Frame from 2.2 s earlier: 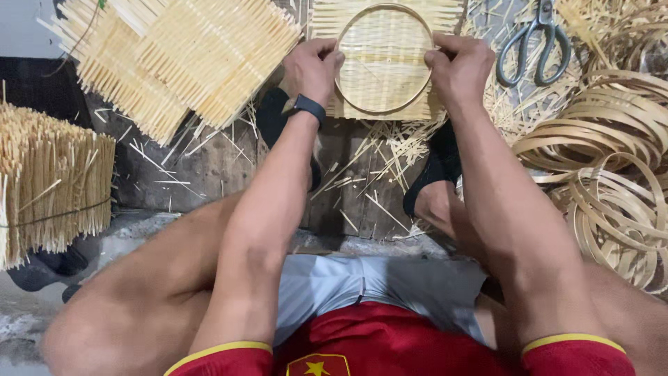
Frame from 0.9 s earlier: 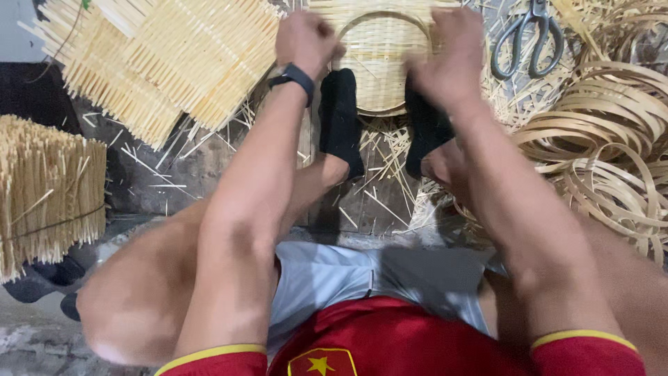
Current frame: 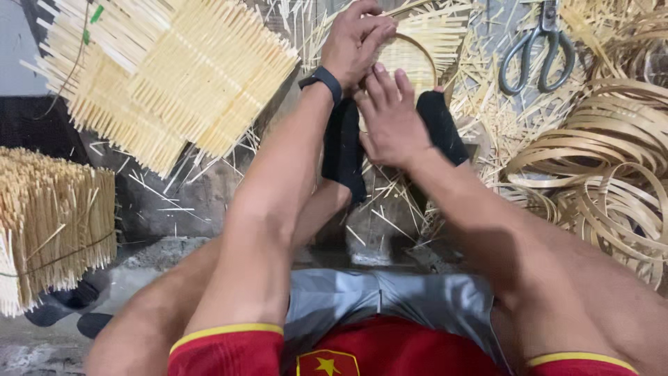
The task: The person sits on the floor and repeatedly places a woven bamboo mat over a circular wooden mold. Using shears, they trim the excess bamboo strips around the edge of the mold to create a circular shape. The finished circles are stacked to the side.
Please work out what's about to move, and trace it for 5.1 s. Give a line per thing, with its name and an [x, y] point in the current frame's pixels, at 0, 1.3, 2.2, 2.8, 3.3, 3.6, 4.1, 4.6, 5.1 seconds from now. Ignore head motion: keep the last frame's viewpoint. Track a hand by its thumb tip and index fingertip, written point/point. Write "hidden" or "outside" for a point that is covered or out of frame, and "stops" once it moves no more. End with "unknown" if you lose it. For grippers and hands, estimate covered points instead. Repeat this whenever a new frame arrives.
woven bamboo mat: [407, 52] [425, 84] [380, 33] [384, 43] [396, 39] [409, 44] [430, 85] [375, 58] [378, 52]
round wooden mold: hidden [385, 95] [385, 82] [392, 88] [387, 83] [401, 88] [395, 95] stops
metal shears: [542, 44] [504, 58] [434, 124] [453, 89] [454, 87] [457, 83] [462, 78] [463, 78] [450, 80]
left hand: [391, 24]/[391, 20] [403, 120]/[379, 62] [387, 109]/[384, 59] [393, 120]/[395, 63] [409, 109]/[397, 56] [407, 118]/[403, 59] [390, 127]/[412, 68] [415, 119]/[381, 65] [397, 123]/[403, 70]
right hand: [363, 127]/[362, 87] [487, 94]/[521, 77] [427, 129]/[427, 146] [472, 108]/[492, 103] [464, 106]/[491, 96] [474, 97]/[492, 92] [472, 100]/[505, 89] [471, 102]/[496, 87] [460, 101]/[489, 81]

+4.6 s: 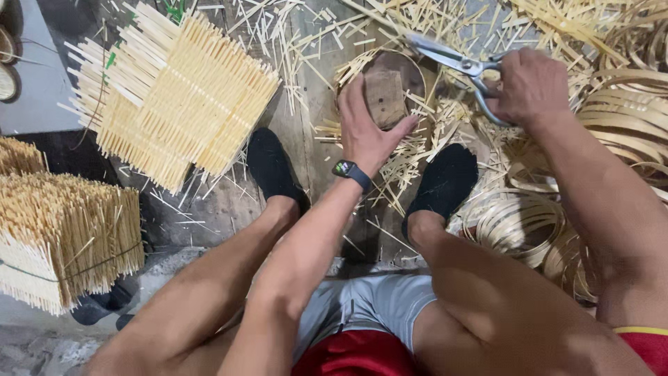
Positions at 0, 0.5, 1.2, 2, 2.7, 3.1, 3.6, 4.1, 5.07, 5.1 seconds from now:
woven bamboo mat: [357, 63] [362, 56] [426, 95] hidden hidden hidden hidden hidden [366, 101] [360, 100]
bamboo rim ring: hidden hidden hidden [380, 94] [384, 97] [399, 100] [397, 106] [394, 101] [366, 101] [360, 100]
round wooden mold: [383, 94] [385, 97] [380, 96] [380, 94] [384, 97] [398, 102] [397, 106] [394, 101] [450, 103] [460, 102]
metal shears: [470, 68] [455, 72] [454, 70] [454, 70] [535, 44] [533, 35] stops
left hand: [407, 120]/[363, 70] [390, 125]/[388, 72] [396, 127]/[358, 67] [396, 124]/[376, 62] [366, 56]/[360, 51] [398, 58]/[393, 51] [362, 103]/[356, 98] [372, 127]/[376, 125] [332, 62]/[338, 64] [329, 62]/[332, 62]
right hand: [479, 94]/[509, 75] [468, 93]/[500, 69] [474, 83]/[497, 68] [469, 89]/[502, 64] [503, 76]/[557, 48] [434, 86]/[437, 89] [439, 107]/[439, 112] [424, 125]/[424, 131] [476, 117]/[459, 84] [483, 116]/[465, 86]

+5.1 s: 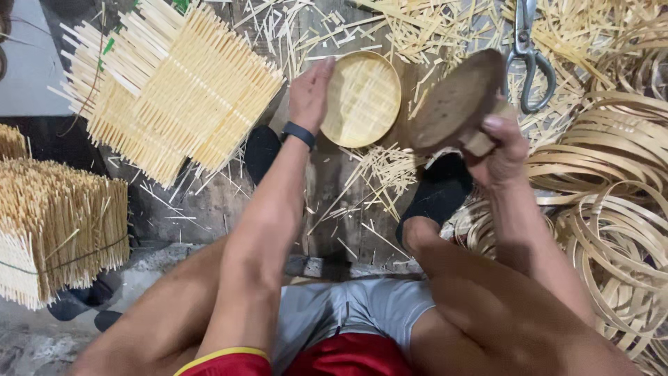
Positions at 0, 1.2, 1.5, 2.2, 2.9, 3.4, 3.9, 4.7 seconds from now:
woven bamboo mat: [359, 99] outside stops
bamboo rim ring: [359, 99] outside stops
round wooden mold: [459, 104] [407, 98] [391, 91] hidden hidden hidden hidden hidden
woven bamboo mat: [211, 88] [211, 88] [194, 77] [372, 84] stops
left hand: [331, 59]/[332, 60] [281, 24]/outside [252, 113]/[229, 85] [373, 152]/[380, 131] [321, 91]/[305, 74] [275, 67]/[256, 53] [253, 67]/[239, 52] [474, 81]/[520, 63]
right hand: [482, 118]/[464, 90] [426, 115]/[421, 96] [438, 102]/[431, 95] [413, 99]/[412, 91] [478, 80]/[502, 64] outside outside outside

